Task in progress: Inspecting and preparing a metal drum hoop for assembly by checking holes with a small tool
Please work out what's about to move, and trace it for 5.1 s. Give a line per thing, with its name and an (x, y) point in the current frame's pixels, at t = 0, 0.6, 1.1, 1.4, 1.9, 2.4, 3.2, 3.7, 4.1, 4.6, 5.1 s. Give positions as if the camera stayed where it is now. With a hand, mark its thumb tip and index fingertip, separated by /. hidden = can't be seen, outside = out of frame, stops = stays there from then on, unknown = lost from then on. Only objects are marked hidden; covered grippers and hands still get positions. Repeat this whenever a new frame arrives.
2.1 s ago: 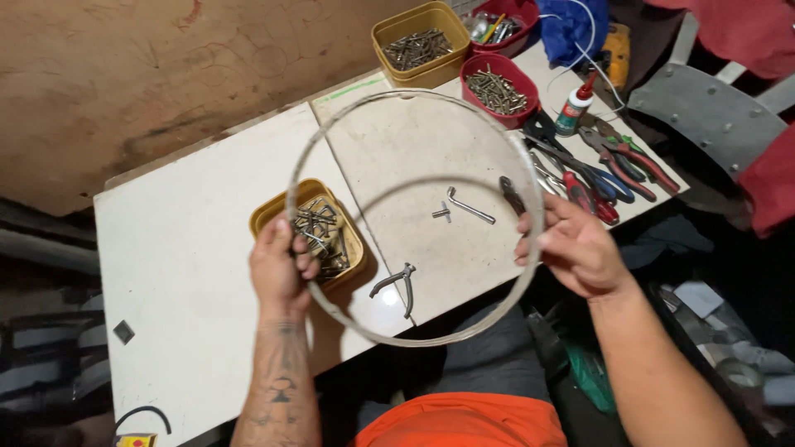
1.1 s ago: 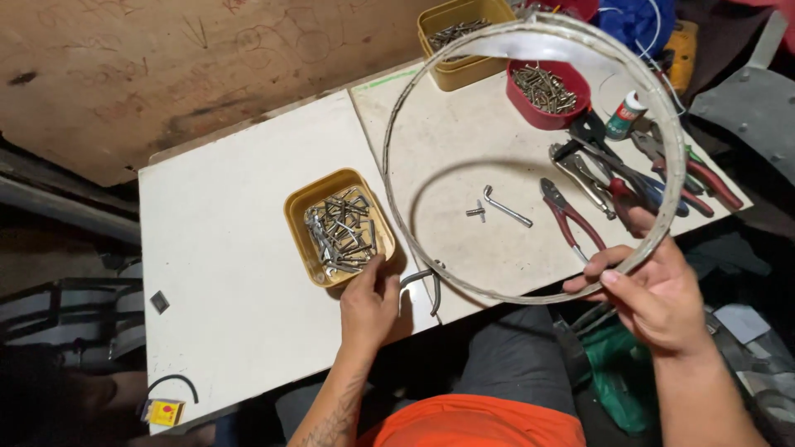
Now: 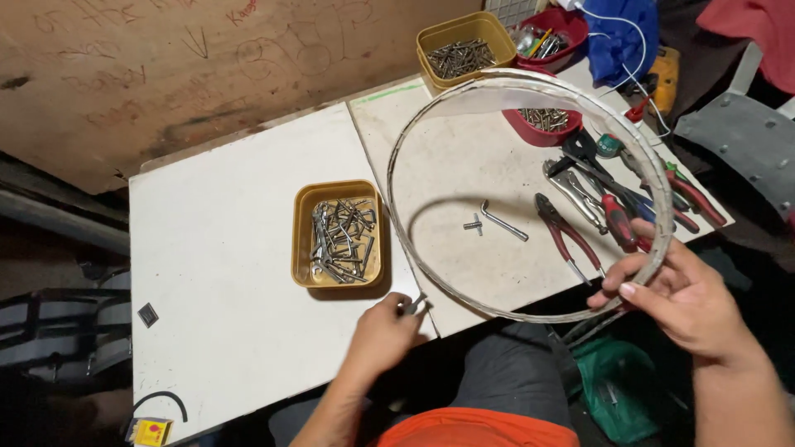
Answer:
metal drum hoop: (529, 196) (532, 243) (547, 219) (586, 187) (605, 158) (612, 166) (608, 171) (597, 178) (596, 172) (591, 180) (593, 180)
small dark metal nippers: (411, 307) (388, 246) (407, 259) (438, 262) (447, 290) (439, 271) (435, 267) (432, 266) (432, 269) (434, 280) (428, 280)
left hand: (416, 316)/(413, 312) (402, 257)/(400, 236) (421, 274)/(426, 259) (456, 277)/(462, 260) (460, 299)/(442, 298) (438, 289)/(449, 280) (423, 288)/(439, 284) (433, 279)/(430, 287) (424, 285)/(436, 285) (427, 303)/(448, 288) (416, 303)/(445, 267)
right hand: (624, 293)/(628, 227) (664, 279)/(646, 246) (697, 272)/(668, 231) (684, 281)/(672, 252) (789, 197)/(778, 167) (790, 202)/(759, 251) (792, 206)/(759, 259) (782, 207)/(773, 180) (778, 180)/(767, 159) (765, 191)/(754, 171) (768, 194)/(753, 204)

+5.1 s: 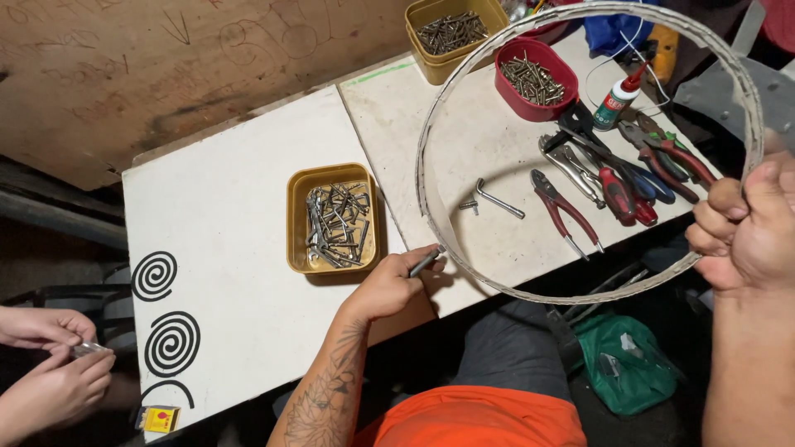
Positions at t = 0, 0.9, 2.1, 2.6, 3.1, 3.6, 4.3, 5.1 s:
small dark metal nippers: (425, 262) (424, 260) (430, 265) (430, 264) (430, 266) (438, 270) stops
left hand: (413, 285)/(442, 249) (421, 277)/(427, 284) (421, 284)/(437, 284) (420, 282)/(437, 282) (425, 288)/(436, 282) (433, 291)/(446, 289) (430, 284)/(437, 290) (432, 291)/(450, 287)
right hand: (769, 159)/(753, 169) (754, 176)/(745, 151) (759, 167)/(754, 142) (776, 159)/(764, 149) (775, 161)/(753, 177) (772, 168)/(767, 143) (780, 166)/(776, 138) (755, 170)/(755, 144)

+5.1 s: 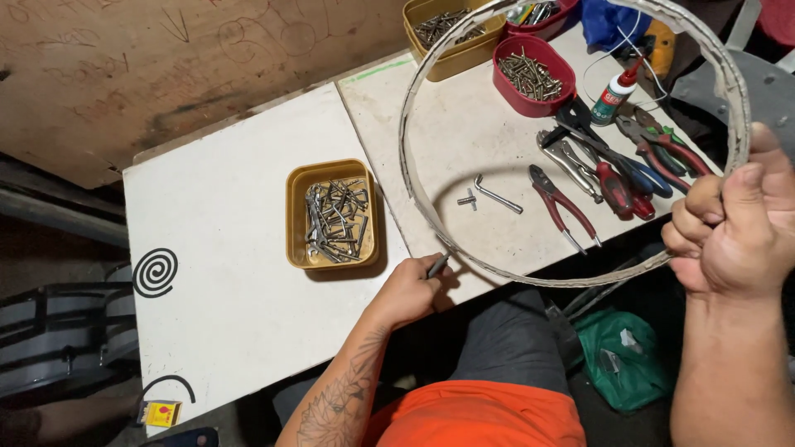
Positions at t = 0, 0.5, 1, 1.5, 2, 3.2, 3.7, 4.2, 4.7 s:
metal drum hoop: (574, 137) (574, 130) (565, 134) (560, 137) (566, 133) (560, 135) (559, 143) (560, 143) (566, 133)
left hand: (431, 286)/(449, 281) (431, 276)/(439, 281) (432, 286)/(449, 276) (443, 271)/(448, 279) (427, 277)/(438, 280) (437, 277)/(453, 273) (438, 274)/(452, 265) (439, 267)/(450, 271) (436, 275)/(443, 278)
right hand: (749, 160)/(749, 134) (753, 154)/(754, 124) (730, 160)/(736, 135) (724, 172)/(726, 143) (732, 159)/(738, 135) (730, 198)/(736, 161) (727, 219)/(730, 179) (730, 221)/(730, 182) (727, 174)/(731, 152)

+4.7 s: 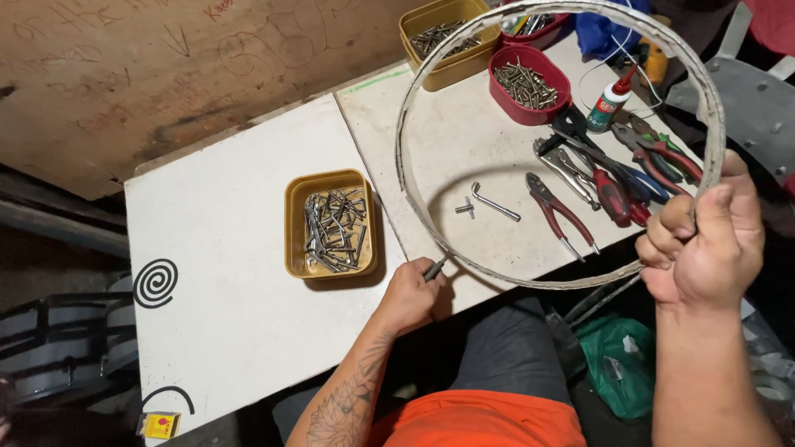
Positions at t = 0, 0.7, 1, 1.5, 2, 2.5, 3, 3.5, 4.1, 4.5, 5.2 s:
metal drum hoop: (560, 142) (547, 137) (529, 149) (557, 129) (568, 116) (558, 127) (553, 89) (535, 96) (502, 112) (503, 123) (478, 125)
small dark metal nippers: (434, 269) (434, 264) (435, 262) (429, 262) (438, 260) (443, 254) (455, 244) (464, 241) (440, 245) (434, 253) (420, 259)
left hand: (434, 283)/(441, 286) (435, 284)/(449, 275) (433, 281)/(448, 277) (426, 279)/(439, 277) (447, 274)/(455, 272) (444, 269)/(455, 269) (453, 260)/(464, 260) (457, 254)/(470, 259) (435, 262)/(447, 263) (427, 273)/(442, 269) (413, 280)/(426, 276)
right hand: (720, 183)/(723, 160) (702, 206)/(670, 192) (679, 224)/(649, 206) (724, 169)/(687, 163) (729, 180)/(694, 169) (714, 206)/(677, 193) (753, 213)/(709, 191) outside/(787, 286) outside outside outside

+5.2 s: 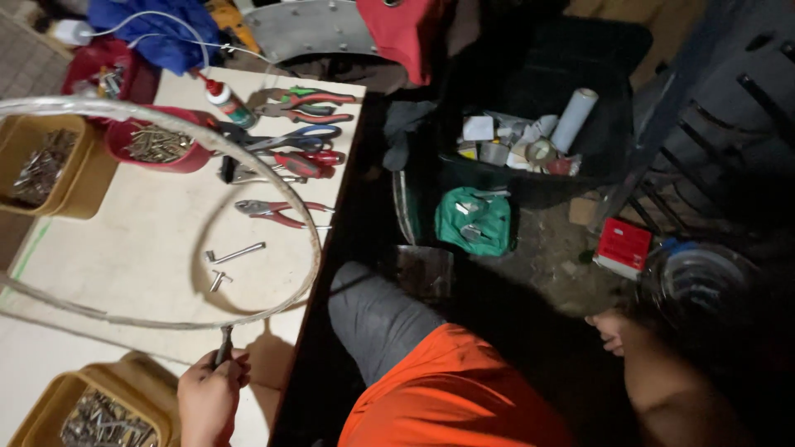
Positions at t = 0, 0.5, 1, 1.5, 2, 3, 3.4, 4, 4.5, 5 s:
metal drum hoop: (137, 214) (136, 202) (148, 157) (103, 117) (125, 118) (147, 155) (138, 167) (176, 135) (190, 105) (210, 104)
small dark metal nippers: (224, 349) (216, 337) (211, 309) (212, 292) (227, 283) (236, 327) (241, 334) (252, 308) (267, 293) (274, 277)
left hand: (236, 370)/(246, 353) (232, 349)/(242, 337) (223, 313)/(233, 318) (221, 307)/(235, 299) (237, 293)/(248, 282) (245, 343)/(258, 334) (255, 344)/(264, 333) (262, 322)/(271, 318) (281, 311)/(291, 293) (284, 292)/(295, 287)
right hand: (584, 316)/(595, 326) (498, 264)/(512, 274) (307, 145)/(278, 137) (217, 83)/(253, 125) (243, 88)/(266, 131) (275, 121)/(291, 167) (266, 160)/(285, 193) (316, 127)/(322, 166) (356, 121)/(355, 158) (358, 138)/(358, 173)

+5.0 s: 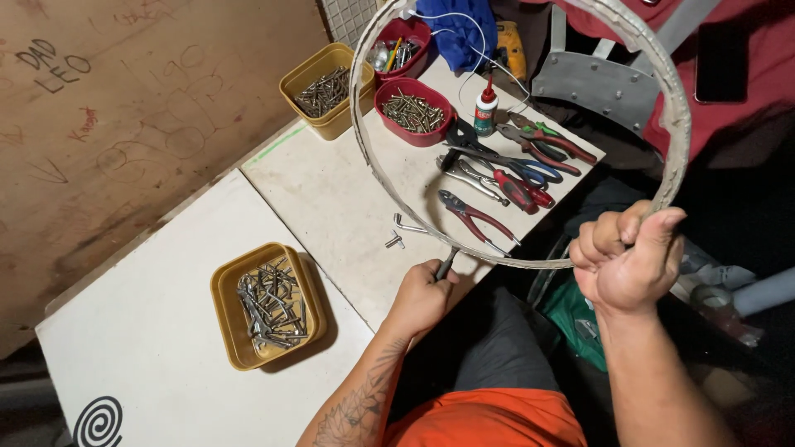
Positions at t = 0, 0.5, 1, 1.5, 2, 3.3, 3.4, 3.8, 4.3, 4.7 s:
metal drum hoop: (519, 114) (518, 117) (523, 112) (513, 119) (506, 127) (508, 135) (504, 138) (495, 143) (483, 170) (469, 154)
small dark metal nippers: (445, 266) (443, 271) (445, 276) (442, 270) (430, 272) (429, 284) (429, 283) (424, 279) (401, 295) (391, 288)
left hand: (445, 283)/(456, 284) (445, 292)/(461, 278) (456, 294)/(460, 291) (442, 289)/(454, 289) (428, 288)/(434, 294) (427, 306)/(446, 291) (429, 306)/(446, 291) (426, 293)/(430, 298) (404, 305)/(397, 316) (395, 303)/(405, 299)
right hand: (684, 216)/(629, 237) (673, 196)/(627, 222) (674, 199)/(623, 226) (657, 233)/(607, 258) (673, 193)/(641, 168) (675, 191)/(634, 168) (665, 198)/(631, 170) (650, 200)/(608, 183) (599, 164)/(600, 144) (601, 164)/(604, 134)

